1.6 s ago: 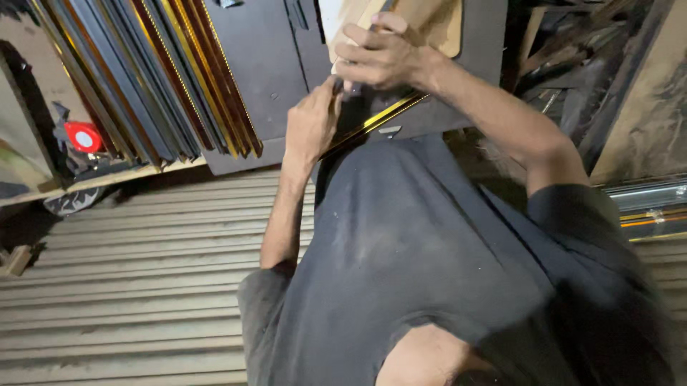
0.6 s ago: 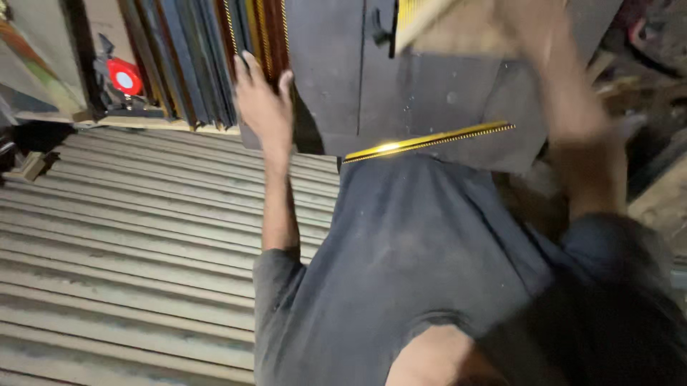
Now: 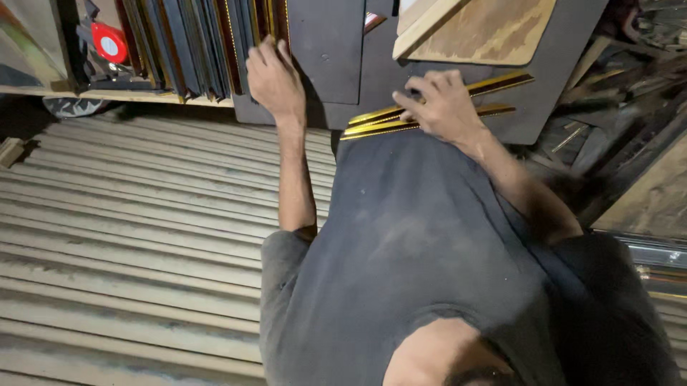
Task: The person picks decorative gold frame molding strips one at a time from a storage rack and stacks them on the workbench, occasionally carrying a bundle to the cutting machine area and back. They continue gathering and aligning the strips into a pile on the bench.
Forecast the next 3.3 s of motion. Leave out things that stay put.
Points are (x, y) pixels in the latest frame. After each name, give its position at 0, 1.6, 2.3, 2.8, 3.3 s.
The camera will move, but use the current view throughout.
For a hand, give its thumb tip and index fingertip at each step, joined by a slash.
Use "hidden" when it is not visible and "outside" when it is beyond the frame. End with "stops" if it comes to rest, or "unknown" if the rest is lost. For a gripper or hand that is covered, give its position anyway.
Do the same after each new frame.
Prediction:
gold molding strip: (263, 21) (432, 10) (436, 96) stops
gold molding strip: hidden (228, 12) (398, 6) (409, 13) (430, 16)
left hand: (282, 40)/(262, 35) (247, 20)/(229, 9) (375, 47)/(370, 30) (367, 35)/(362, 35) (237, 19)/(223, 17)
right hand: (406, 113)/(399, 97) (483, 1)/outside unknown

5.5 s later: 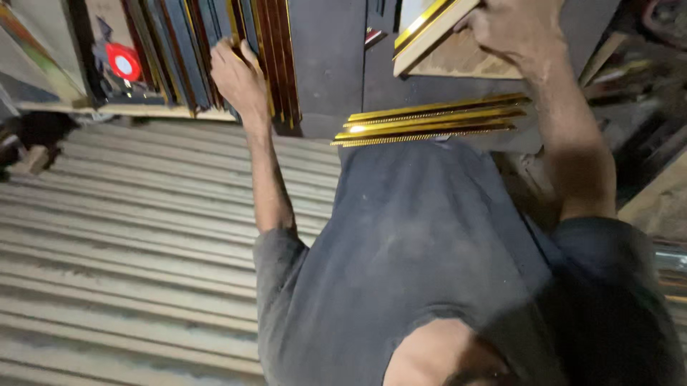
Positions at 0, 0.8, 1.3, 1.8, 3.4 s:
wooden miter sled with diagonal fence: hidden (463, 30) (463, 38) (464, 46) (461, 41)
gold molding strip: (232, 27) (421, 19) (426, 35) (431, 50) (430, 108)
gold molding strip: hidden (258, 10) (253, 19) (249, 26) (431, 22)
left hand: (241, 42)/(229, 42) (372, 61)/(370, 49) (317, 50)/(324, 36) (263, 39)/(235, 23) (263, 40)/(249, 40)

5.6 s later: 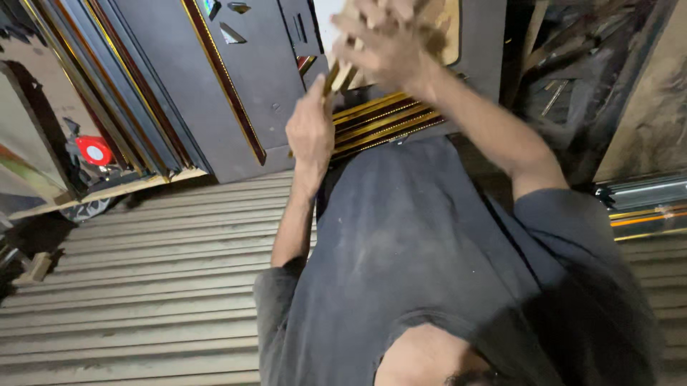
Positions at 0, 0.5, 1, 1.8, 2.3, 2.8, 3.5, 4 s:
wooden miter sled with diagonal fence: (413, 27) (382, 36) (393, 32) (385, 35) (391, 33) (394, 18) outside outside
gold molding strip: (333, 75) (349, 39) (352, 30) hidden hidden hidden hidden hidden
gold molding strip: (225, 80) (225, 80) (219, 67) (348, 32) (336, 39) hidden hidden hidden
bundle of gold molding strips: (386, 123) (386, 123) (386, 123) (386, 123) (386, 123) (386, 123) (381, 131) (372, 120)
left hand: (322, 97)/(314, 80) (335, 74)/(329, 72) (236, 92)/(223, 95) (324, 79)/(318, 69) (283, 75)/(281, 92) (302, 109)/(285, 92) (333, 145)/(329, 114) (327, 143)/(329, 115)
right hand: (357, 53)/(353, 46) (386, 40)/(377, 18) (391, 12)/(383, 9) outside (376, 36)/(369, 14) unknown

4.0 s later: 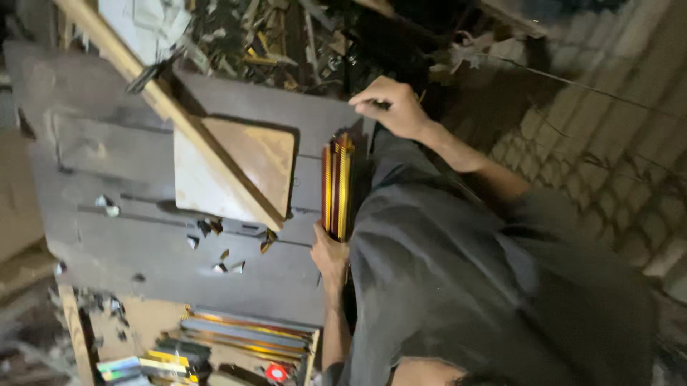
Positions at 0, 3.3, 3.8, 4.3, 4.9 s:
bunch of gray and gold molding strips: (249, 335) (249, 335) (249, 335) (260, 315) (272, 294)
left hand: (343, 233)/(323, 221) (323, 128)/(304, 133) (266, 254)/(257, 263) unknown
right hand: (358, 112)/(353, 101) outside (327, 68)/(327, 68) (297, 92)/(302, 87) (296, 92)/(305, 90)

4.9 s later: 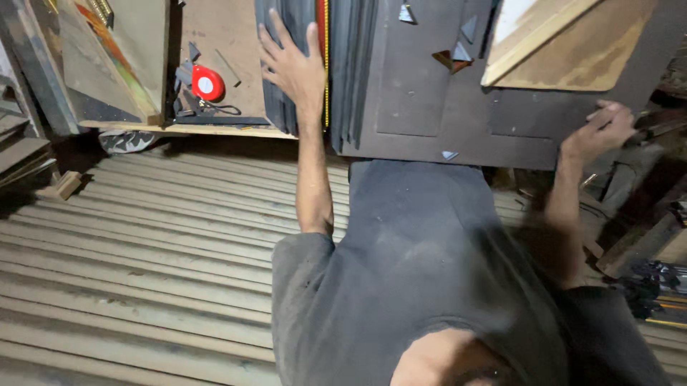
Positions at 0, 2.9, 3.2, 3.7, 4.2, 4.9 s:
wooden miter sled with diagonal fence: (567, 41) hidden (554, 69) (534, 74) (536, 15) (536, 68)
bunch of gray and gold molding strips: (317, 64) (318, 49) stops
gold molding strip: hidden (393, 96) (447, 93) (485, 69) (470, 22) (482, 144)
left hand: (313, 24)/(270, 11) (397, 99)/(395, 80) (450, 99)/(450, 84) (448, 105)/(442, 98) (349, 79)/(316, 63) (400, 103)/(387, 90)

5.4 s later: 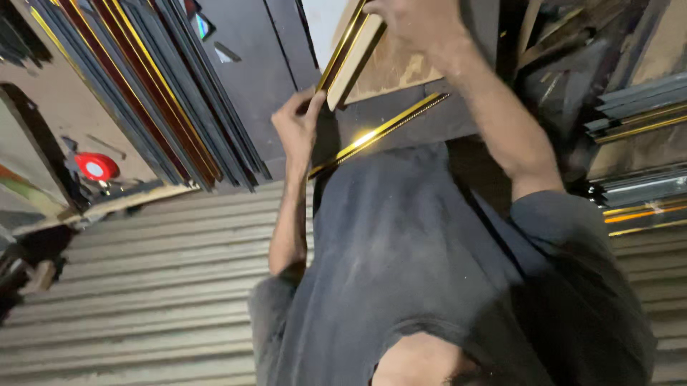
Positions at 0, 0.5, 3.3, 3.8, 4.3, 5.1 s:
wooden miter sled with diagonal fence: (381, 45) hidden (402, 35) (389, 28) (376, 21) (374, 51)
gold molding strip: (343, 48) hidden (382, 135) stops
gold molding strip: hidden (195, 91) (385, 121) stops
gold molding strip: hidden hidden (333, 92) (347, 44) (326, 22) (377, 116)
gold molding strip: hidden hidden hidden hidden (199, 92) (323, 46)
left hand: (318, 95)/(312, 89) (239, 112)/(211, 108) (323, 103)/(312, 84) (331, 81)/(325, 81) (249, 114)/(218, 110) (312, 98)/(302, 86)

